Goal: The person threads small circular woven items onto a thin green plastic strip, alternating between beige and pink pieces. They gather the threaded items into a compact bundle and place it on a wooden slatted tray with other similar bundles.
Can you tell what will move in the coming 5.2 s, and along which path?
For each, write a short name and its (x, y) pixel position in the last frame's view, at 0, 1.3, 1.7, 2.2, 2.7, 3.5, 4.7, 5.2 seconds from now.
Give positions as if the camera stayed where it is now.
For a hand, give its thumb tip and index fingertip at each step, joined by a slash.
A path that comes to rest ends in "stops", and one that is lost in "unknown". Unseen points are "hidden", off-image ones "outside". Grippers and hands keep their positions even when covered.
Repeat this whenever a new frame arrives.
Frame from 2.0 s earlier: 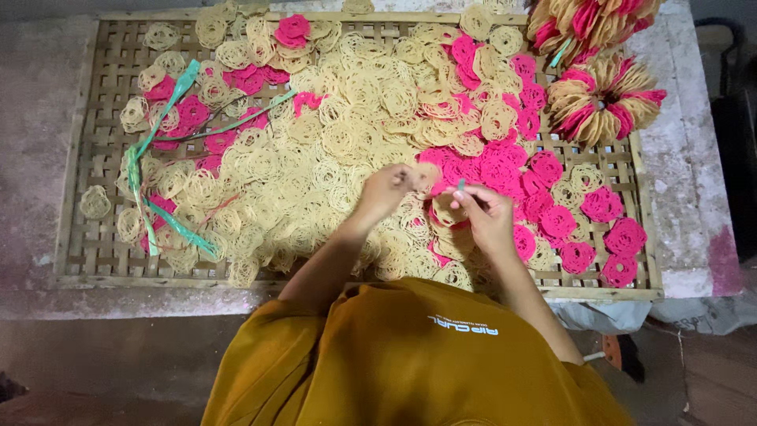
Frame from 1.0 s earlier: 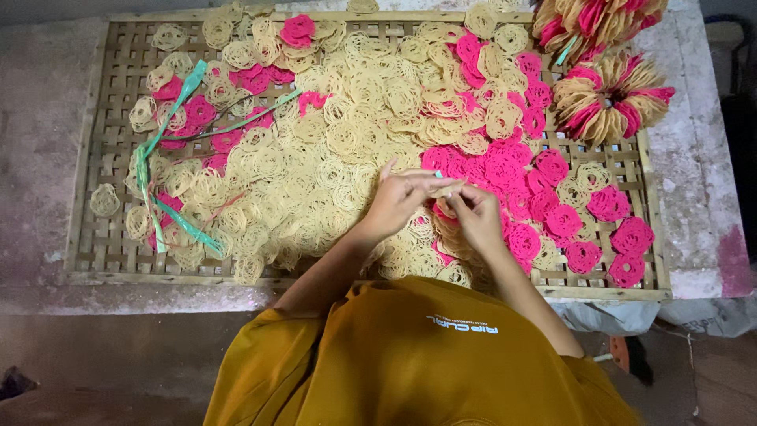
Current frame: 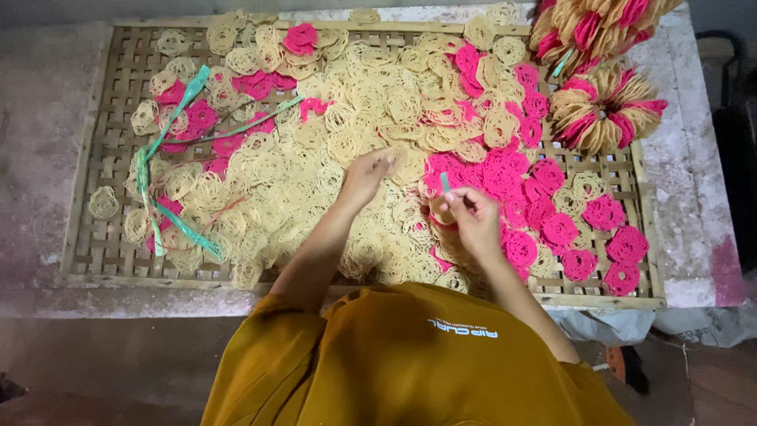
beige woven disc: (406, 164) (447, 202) hidden hidden hidden hidden hidden hidden
beige woven disc: hidden hidden (399, 160) (399, 158) (406, 171) (420, 186) (436, 190) (454, 185)
left hand: (398, 157)/(405, 146) (440, 169)/(456, 151) (404, 162)/(409, 150) (387, 155)/(398, 141) (389, 170)/(406, 156) (409, 185)/(416, 170) (424, 204)/(427, 192) (443, 189)/(442, 173)
right hand: (450, 197)/(443, 195) (462, 188)/(457, 184) (453, 194)/(447, 191) (440, 197)/(437, 197) (435, 198)/(434, 199) (436, 196)/(431, 198) (439, 197)/(437, 195) (449, 197)/(446, 195)

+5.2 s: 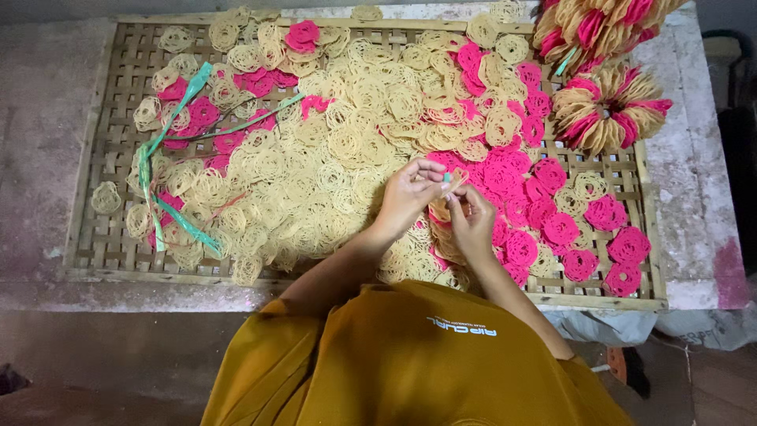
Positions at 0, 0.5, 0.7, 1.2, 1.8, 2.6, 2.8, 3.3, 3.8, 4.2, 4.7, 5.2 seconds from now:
beige woven disc: (454, 183) (447, 205) (448, 204) hidden hidden hidden hidden hidden hidden hidden hidden hidden
beige woven disc: hidden hidden hidden (403, 167) (439, 183) (447, 203) hidden hidden hidden hidden hidden hidden
left hand: (444, 187)/(442, 171) (462, 172)/(463, 153) (419, 183)/(431, 155) (399, 170)/(404, 151) (424, 193)/(443, 174) (436, 159)/(444, 152) (423, 155)/(424, 144) (423, 163)/(430, 150) (424, 165)/(429, 153) (426, 169)/(426, 157) (428, 171)/(430, 159) (433, 178)/(448, 171)
right hand: (449, 196)/(446, 194) (465, 184)/(465, 177) (467, 181)/(459, 181) (438, 192)/(435, 196) (445, 190)/(441, 189) (464, 195)/(459, 188) (457, 192)/(451, 190) (452, 183)/(444, 191) (454, 179)/(445, 185) (450, 179)/(440, 186) (452, 176)/(442, 183) (450, 183)/(444, 190)

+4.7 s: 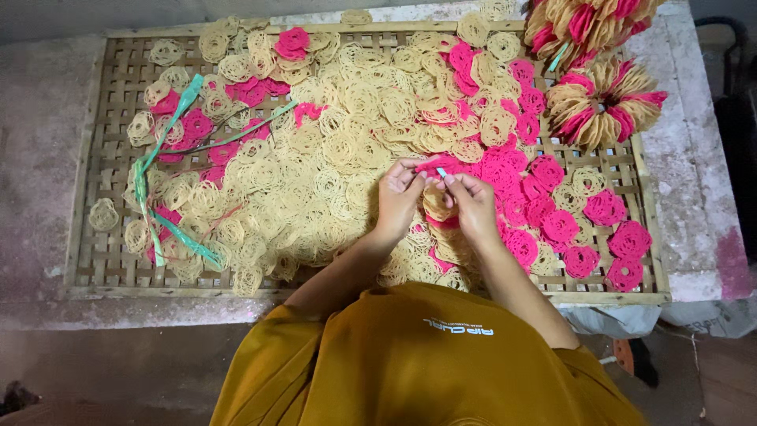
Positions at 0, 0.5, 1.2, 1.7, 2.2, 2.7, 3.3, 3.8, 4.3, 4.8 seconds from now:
pink woven disc: (433, 166) (443, 180) (438, 201) (450, 197) (446, 196) hidden hidden hidden hidden hidden
pink woven disc: hidden hidden hidden (491, 152) (460, 151) (453, 177) (444, 190) (443, 192) hidden hidden
pink woven disc: hidden hidden hidden hidden hidden hidden hidden (400, 120) (392, 142) (404, 157)
left hand: (425, 174)/(426, 162) (430, 181)/(444, 173) (481, 166)/(496, 154) (499, 155)/(508, 145) (457, 149)/(473, 135) (448, 165)/(468, 158) (464, 120)/(481, 94) (401, 110)/(404, 104) (379, 131)/(380, 132) (387, 151)/(386, 152)
right hand: (449, 177)/(439, 185) (447, 185)/(442, 192) (442, 205)/(436, 203) (470, 195)/(463, 194) (461, 175)/(453, 182) (461, 182)/(455, 177) (464, 184)/(458, 182) (456, 183)/(451, 181) (434, 184)/(434, 182) (426, 179)/(430, 180)

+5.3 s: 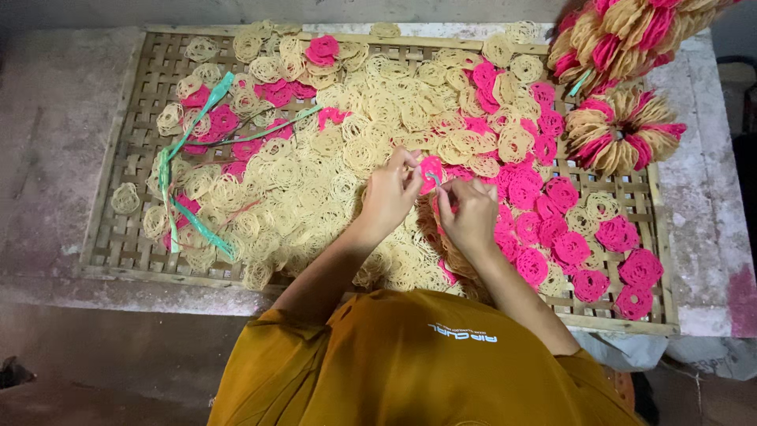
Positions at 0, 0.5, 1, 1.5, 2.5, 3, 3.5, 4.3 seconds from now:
green plastic strip with threaded woven discs: (440, 222) (440, 222) (440, 222) (450, 216) (458, 226) (493, 215) stops
pink woven disc: (428, 174) (429, 176) (437, 182) (449, 186) (447, 208) (477, 203) (456, 219) hidden
left hand: (418, 169)/(409, 163) (420, 173)/(412, 166) (423, 186)/(422, 183) (433, 173)/(440, 170) (449, 172)/(462, 172) (447, 159)/(465, 153) (376, 224)/(374, 219) (411, 237)/(412, 233)
right hand: (439, 191)/(443, 193) (440, 190)/(444, 191) (441, 189)/(443, 187) (461, 193)/(464, 182) (515, 247)/(515, 248) (534, 199)/(536, 198) (554, 188)/(562, 191) (422, 239)/(420, 232)

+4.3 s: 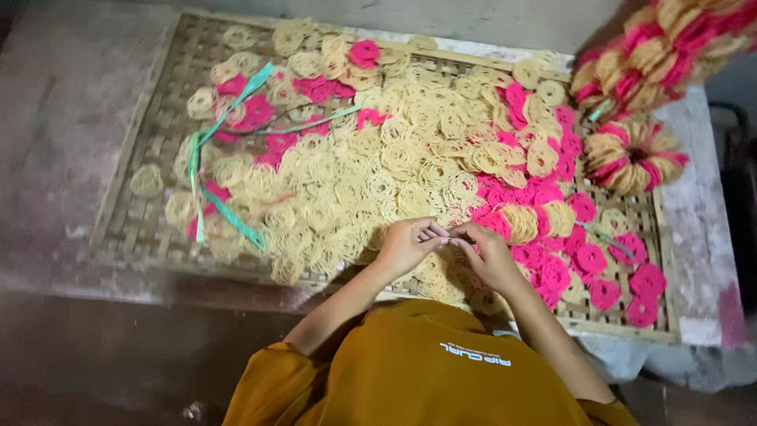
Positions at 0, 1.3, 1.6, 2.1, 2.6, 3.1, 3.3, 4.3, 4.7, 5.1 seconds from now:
green plastic strip with threaded woven discs: (528, 222) (536, 222) stops
beige woven disc: hidden (446, 205) (471, 208) (489, 231) hidden hidden hidden hidden hidden hidden
beige woven disc: hidden hidden hidden hidden (442, 214) (455, 208) (463, 208) (479, 209) (483, 213) (485, 220)
left hand: (444, 240)/(445, 236) (444, 207)/(447, 192) (460, 208)/(471, 196) (488, 208)/(494, 188) (443, 214)/(446, 202) (443, 205)/(453, 190) (450, 207)/(460, 192) (463, 210)/(480, 195) (464, 217)/(483, 199) (473, 224)/(485, 208)
right hand: (457, 242)/(454, 236) (469, 214)/(469, 215) (476, 210)/(473, 207) (509, 213)/(501, 211) (486, 229)/(480, 229) (469, 231)/(467, 237) (472, 229)/(467, 233) (480, 220)/(472, 221) (486, 222)/(479, 228) (486, 229)/(482, 232)

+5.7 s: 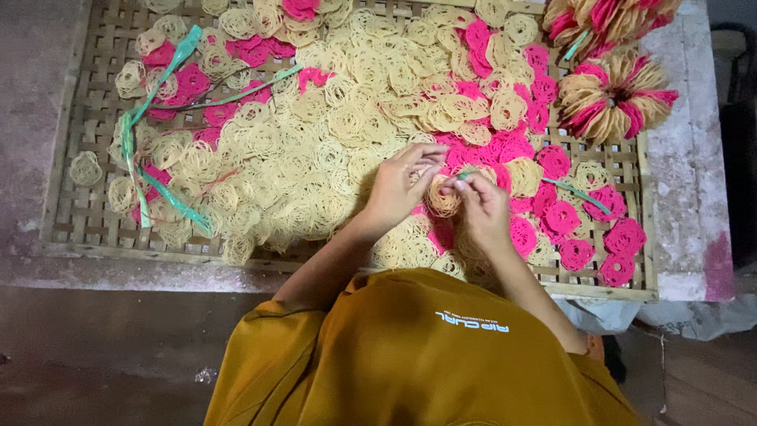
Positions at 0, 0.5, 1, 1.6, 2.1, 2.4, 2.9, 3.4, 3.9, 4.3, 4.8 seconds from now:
beige woven disc: hidden (410, 179) (399, 168) (411, 168) (432, 179) (432, 198) (431, 203) (437, 201) (442, 201) (439, 205) hidden
left hand: (434, 177)/(441, 160) (406, 182)/(399, 173) (399, 170)/(383, 157) (402, 171)/(411, 150) (418, 179)/(437, 166) (419, 177)/(431, 161) (423, 186)/(427, 181) (427, 165)/(437, 151) (421, 164)/(418, 160) (426, 182)/(432, 162) (403, 160)/(403, 159)
right hand: (457, 185)/(447, 183) (445, 192)/(437, 191) (443, 192)/(435, 191) (432, 188)/(427, 198) (439, 185)/(430, 184) (440, 190)/(435, 186) (448, 186)/(445, 179) (450, 175)/(436, 173) (475, 169)/(469, 172) (455, 172)/(453, 157) (434, 182)/(438, 177)

